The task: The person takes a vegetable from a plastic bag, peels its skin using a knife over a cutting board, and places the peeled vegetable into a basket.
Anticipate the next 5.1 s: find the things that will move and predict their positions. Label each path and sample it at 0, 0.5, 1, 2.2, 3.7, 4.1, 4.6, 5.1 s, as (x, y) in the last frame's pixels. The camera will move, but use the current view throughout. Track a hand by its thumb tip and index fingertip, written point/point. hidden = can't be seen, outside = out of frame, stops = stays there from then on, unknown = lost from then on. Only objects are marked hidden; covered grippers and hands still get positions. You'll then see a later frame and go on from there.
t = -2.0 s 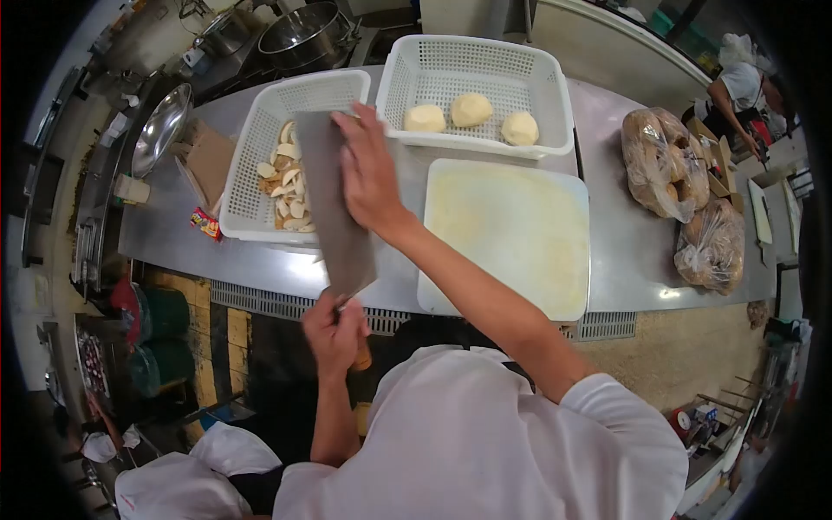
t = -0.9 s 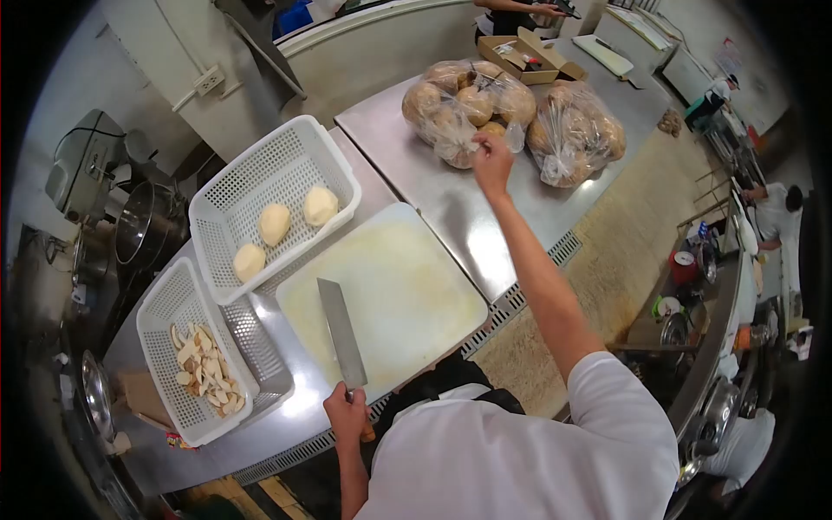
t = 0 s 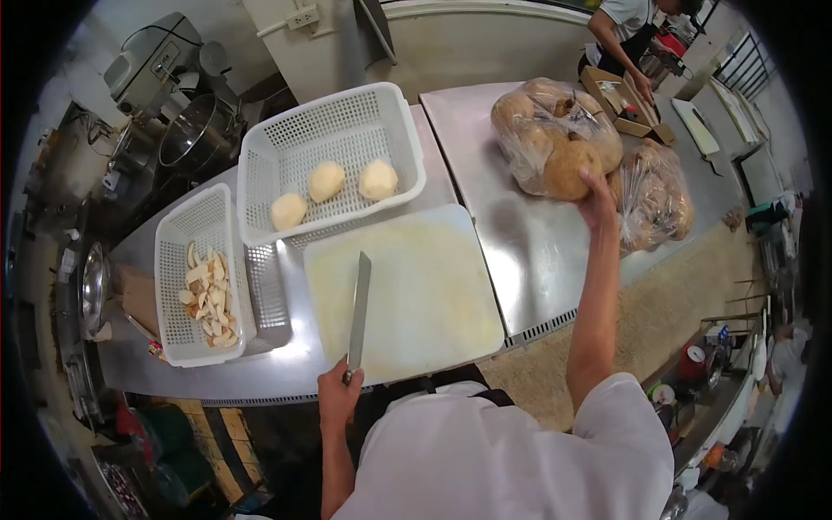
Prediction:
steel cleaver with wooden handle: (358, 318) (359, 328) (399, 375) (410, 343) (404, 361) (417, 332) (408, 344) (411, 323)
round brown root vegetable: (571, 169) (426, 331) (426, 330) (427, 332) (439, 321) (437, 333) stops
left hand: (360, 372)/(356, 360) (359, 383)/(353, 354) (363, 423)/(363, 401) (380, 386)/(381, 370) (370, 405)/(372, 387) (394, 371)/(393, 357) (379, 377)/(375, 398) (390, 352)/(385, 385)
right hand: (573, 171)/(574, 154) (416, 357)/(439, 301) (418, 359)/(445, 305) (422, 361)/(441, 309) (438, 345)/(451, 304) (436, 353)/(451, 310) stops

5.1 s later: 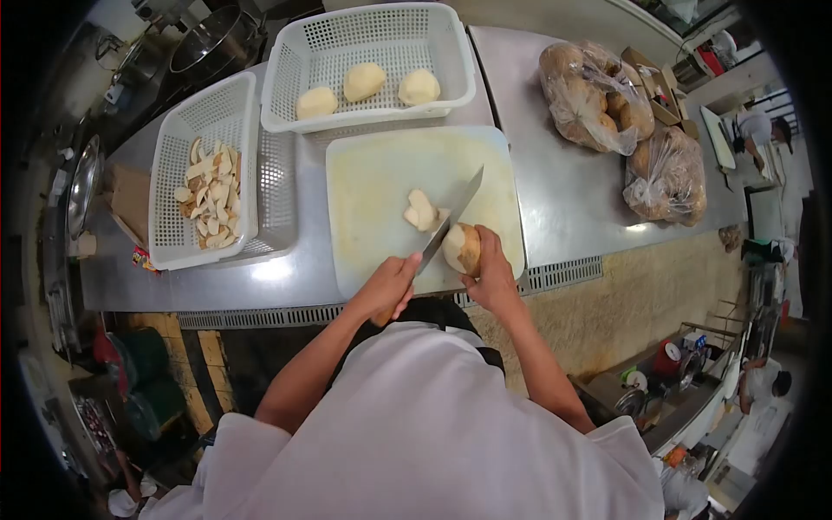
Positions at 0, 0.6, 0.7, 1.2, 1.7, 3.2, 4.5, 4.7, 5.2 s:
steel cleaver with wooden handle: (446, 226) (444, 272) (461, 246) (468, 219) (469, 216) (462, 281) (461, 245) (465, 284) (471, 267)
round brown root vegetable: (463, 248) (472, 244) (473, 245) (475, 246) (486, 248) (488, 252) (489, 260) stops
left hand: (418, 255)/(406, 293) (405, 316)/(399, 298) (427, 286)/(423, 269) (440, 255)/(423, 288) (449, 244)/(440, 281) (414, 324)/(409, 318) (422, 285)/(421, 269) (418, 327)/(413, 305) (439, 307)/(433, 296)
right hand: (463, 274)/(482, 225) (473, 265)/(487, 231) (472, 265)/(489, 230) (477, 265)/(497, 227) (488, 253)/(496, 228) (511, 240)/(506, 235) (476, 279)/(503, 236) (475, 283)/(498, 240) (469, 285)/(499, 241)

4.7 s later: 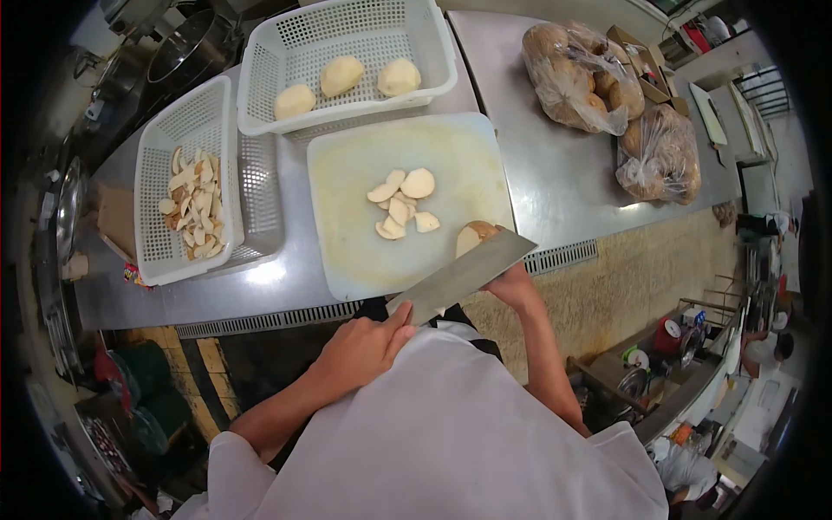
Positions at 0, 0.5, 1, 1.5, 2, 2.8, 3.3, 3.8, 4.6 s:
steel cleaver with wooden handle: (458, 279) (462, 261) (469, 232) (457, 261) (469, 243) (465, 220) (450, 272) (454, 261) (464, 237)
left hand: (411, 328)/(405, 305) (432, 306)/(425, 293) (435, 270)/(428, 293) (413, 304)/(407, 299) (439, 280)/(434, 266) (438, 243)/(431, 275) (407, 309)/(403, 297) (419, 298)/(416, 292) (430, 271)/(417, 299)
right hand: (468, 276)/(489, 230) (462, 278)/(490, 231) (466, 278)/(496, 229) (476, 262)/(498, 228) (475, 268)/(499, 231) (481, 266)/(507, 232) (481, 262)/(494, 225) (486, 267)/(499, 232) (499, 269)/(508, 232)

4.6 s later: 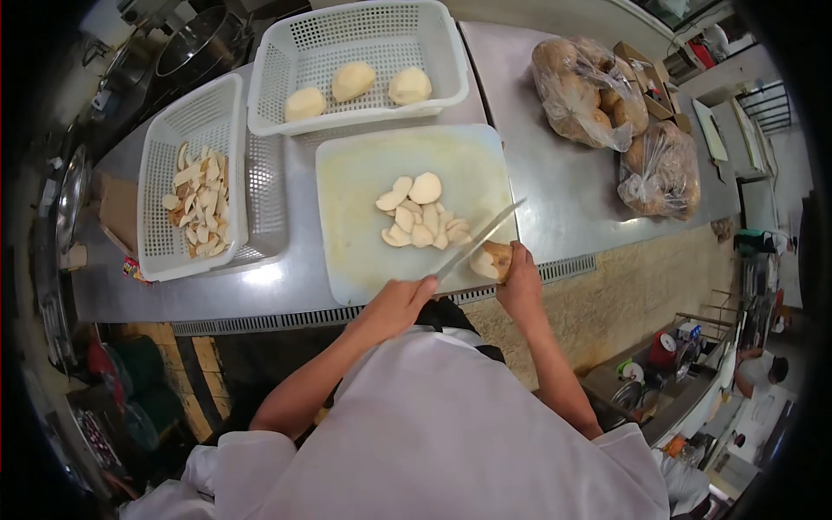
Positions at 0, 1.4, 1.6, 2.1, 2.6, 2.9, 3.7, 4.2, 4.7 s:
steel cleaver with wooden handle: (471, 247) (482, 244) (483, 240) (428, 218) (437, 237) (458, 255) (466, 252) (461, 224) (460, 219)
round brown root vegetable: (491, 261) (494, 273) (496, 273) (480, 238) (478, 245) (473, 243) (471, 241) (473, 245) (477, 245)
left hand: (437, 280)/(422, 307) (448, 274)/(426, 311) (453, 268)/(437, 300) (397, 250)/(392, 284) (407, 276)/(406, 292) (413, 300)/(409, 284) (432, 297)/(427, 281) (431, 269)/(424, 292) (432, 253)/(421, 289)
right hand: (502, 280)/(512, 244) (508, 290)/(520, 255) (507, 290)/(521, 257) (471, 254)/(496, 220) (469, 256)/(500, 225) (471, 259)/(489, 222) stops

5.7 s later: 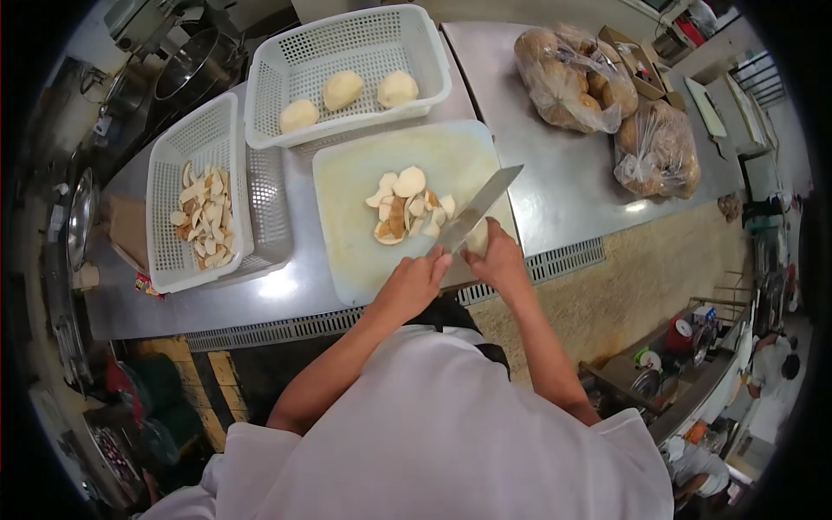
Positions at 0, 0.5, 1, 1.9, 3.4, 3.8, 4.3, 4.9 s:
steel cleaver with wooden handle: (471, 217) (454, 233) (459, 223) (477, 227) (473, 236) (464, 229) (463, 261) (475, 255)
round brown root vegetable: (474, 235) (477, 237) (481, 237) (485, 238) (488, 246) (487, 249) (494, 264) (490, 265)
left hand: (446, 263)/(441, 256) (426, 272)/(414, 311) (436, 254)/(431, 287) (447, 272)/(439, 265) (439, 273)/(433, 277) (434, 251)/(418, 287) (424, 296)/(423, 284) (436, 285)/(432, 289)
right hand: (471, 254)/(489, 222) (472, 254)/(491, 221) (475, 254)/(497, 224) (481, 260)/(497, 227) (504, 265)/(509, 233) (502, 271)/(509, 232) (496, 269)/(510, 246) (494, 270)/(510, 247)

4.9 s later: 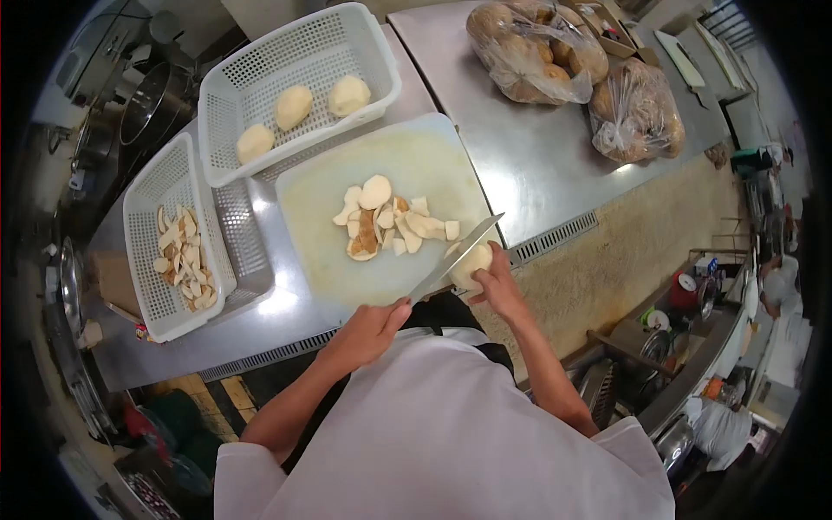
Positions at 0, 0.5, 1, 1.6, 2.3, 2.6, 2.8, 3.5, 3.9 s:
steel cleaver with wooden handle: (450, 263) (453, 243) (429, 238) (440, 242) (436, 239) (435, 237) (441, 232) (427, 281) (437, 244)
round brown root vegetable: (471, 265) (469, 258) (448, 269) (444, 267) (441, 253) (441, 251) (442, 255) (451, 258) (450, 260)
left hand: (413, 302)/(412, 303) (417, 274)/(409, 307) (394, 266)/(385, 297) (402, 279)/(400, 290) (399, 274)/(385, 299) (400, 274)/(389, 299) (403, 275)/(407, 282) (389, 326)/(388, 306) (408, 291)/(409, 281)
right hand: (474, 271)/(489, 243) (457, 275)/(488, 236) (437, 286)/(468, 249) (433, 287)/(462, 247) (436, 280)/(455, 240) (437, 279)/(455, 237) (437, 281)/(457, 236) (437, 288)/(457, 235) (438, 288)/(469, 237)

